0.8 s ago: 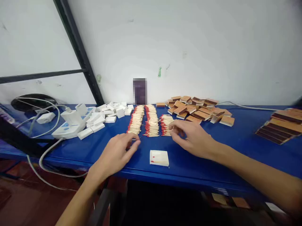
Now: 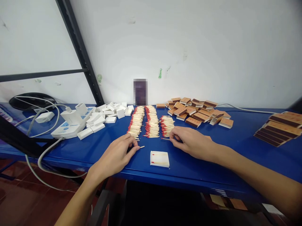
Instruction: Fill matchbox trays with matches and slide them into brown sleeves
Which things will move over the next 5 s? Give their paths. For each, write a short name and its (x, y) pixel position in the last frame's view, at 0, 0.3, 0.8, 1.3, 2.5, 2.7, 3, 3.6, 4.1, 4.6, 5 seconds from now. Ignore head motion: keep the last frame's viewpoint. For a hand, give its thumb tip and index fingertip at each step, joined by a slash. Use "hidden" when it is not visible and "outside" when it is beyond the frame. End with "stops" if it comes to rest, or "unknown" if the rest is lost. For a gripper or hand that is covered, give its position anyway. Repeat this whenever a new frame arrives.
red-tipped matchstick: (165, 139) (159, 160) hidden hidden hidden hidden hidden hidden hidden hidden hidden
left hand: (139, 145)/(136, 150) (140, 143)/(137, 148) (134, 139)/(133, 142) (133, 138)/(131, 143) (131, 138)/(130, 142) (136, 140)/(135, 145) (150, 149)/(151, 150) (133, 138)/(132, 142) (146, 144)/(148, 145) (132, 138)/(131, 138) (131, 136)/(131, 137)
right hand: (173, 139)/(175, 142) (168, 151)/(171, 155) (171, 137)/(173, 140) (170, 137)/(173, 141) (158, 137)/(158, 141) (158, 137)/(157, 140) (161, 138)/(162, 142) (163, 138)/(164, 140) (160, 135)/(163, 139) (161, 137)/(164, 140) (167, 152)/(173, 157)

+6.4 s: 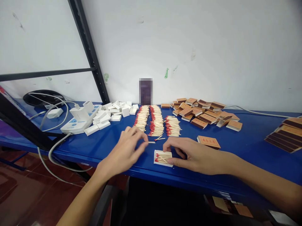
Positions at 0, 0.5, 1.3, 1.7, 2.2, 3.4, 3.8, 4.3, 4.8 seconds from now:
red-tipped matchstick: hidden (159, 138) (160, 142) (160, 144) (161, 147) hidden hidden hidden hidden
left hand: (147, 141)/(147, 143) (138, 137)/(139, 138) (140, 140)/(139, 143) (163, 153)/(163, 155) (145, 145)/(136, 146) (137, 137)/(137, 140) (165, 154)/(164, 158) (136, 134)/(136, 136) (136, 134)/(135, 137)
right hand: (168, 161)/(167, 156) (165, 138)/(161, 139) (164, 142)/(166, 144) (164, 142)/(167, 143) (167, 148)/(169, 151) (169, 143)/(173, 147) (179, 137)/(181, 139) (179, 136)/(181, 140) (171, 146)/(176, 152)

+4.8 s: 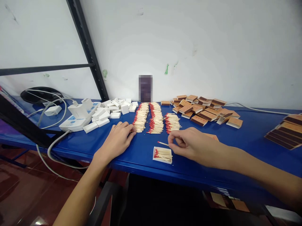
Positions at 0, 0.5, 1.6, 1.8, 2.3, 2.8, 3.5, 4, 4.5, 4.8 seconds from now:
left hand: (135, 132)/(134, 135) (135, 132)/(134, 136) (135, 132)/(134, 135) (136, 132)/(134, 136) (163, 151)/(164, 148) (162, 160)/(162, 146) (128, 128)/(135, 131) (135, 133)/(135, 135) stops
right hand: (171, 144)/(175, 149) (165, 157)/(165, 154) (167, 160)/(164, 158) (167, 159)/(160, 156) (166, 163)/(168, 150) (166, 153)/(165, 154) (170, 161)/(165, 152) (180, 135)/(179, 137) (177, 133)/(177, 136) (177, 135)/(179, 138)

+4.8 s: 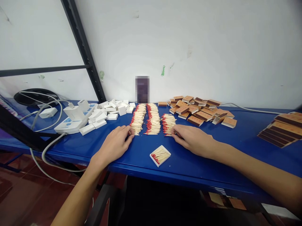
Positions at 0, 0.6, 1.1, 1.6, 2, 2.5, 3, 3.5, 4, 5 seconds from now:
left hand: (133, 135)/(132, 137) (134, 134)/(132, 138) (146, 140)/(146, 139) (133, 134)/(132, 137) (133, 134)/(133, 136) (152, 146)/(152, 150) (132, 134)/(132, 136) (131, 132)/(130, 136) (156, 154)/(156, 156) (154, 147)/(152, 149)
right hand: (174, 135)/(176, 139) (167, 153)/(165, 150) (169, 145)/(170, 142) (174, 136)/(176, 140) (166, 147)/(169, 151) (176, 134)/(177, 136) (166, 144)/(171, 148) (174, 132)/(174, 135) (171, 134)/(173, 136) (174, 132)/(175, 135)

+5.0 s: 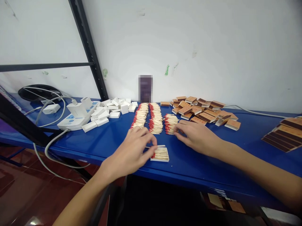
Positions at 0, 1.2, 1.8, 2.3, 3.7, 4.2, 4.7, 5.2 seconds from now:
left hand: (156, 146)/(154, 148) (141, 133)/(140, 133) (137, 132)/(135, 135) (156, 147)/(156, 148) (158, 150)/(156, 153) (135, 133)/(134, 135) (160, 151)/(158, 152) (131, 136)/(129, 138)
right hand: (177, 132)/(177, 135) (176, 133)/(177, 137) (174, 135)/(176, 139) (169, 135)/(171, 139) (163, 136)/(166, 140) (166, 138)/(169, 143) (164, 134)/(163, 134) (158, 134)/(159, 138)

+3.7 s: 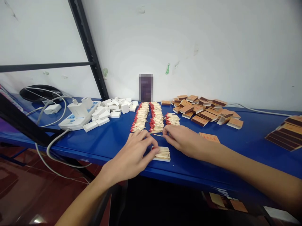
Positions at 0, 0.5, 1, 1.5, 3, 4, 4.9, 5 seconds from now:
brown matchbox sleeve: (210, 138) (210, 138) (210, 138) (210, 138) (210, 138) (210, 138) (182, 154) (182, 155)
left hand: (159, 149)/(157, 152) (136, 132)/(135, 134) (162, 151)/(159, 152) (132, 135)/(130, 138) (161, 161)/(164, 151) (158, 160)/(165, 155) (162, 163)/(162, 147) (162, 163)/(163, 148)
right hand: (165, 135)/(167, 139) (167, 137)/(170, 142) (165, 133)/(164, 134) (159, 133)/(160, 137) (166, 148)/(163, 152) (196, 143)/(184, 134) (181, 163)/(176, 148) (181, 162)/(176, 148)

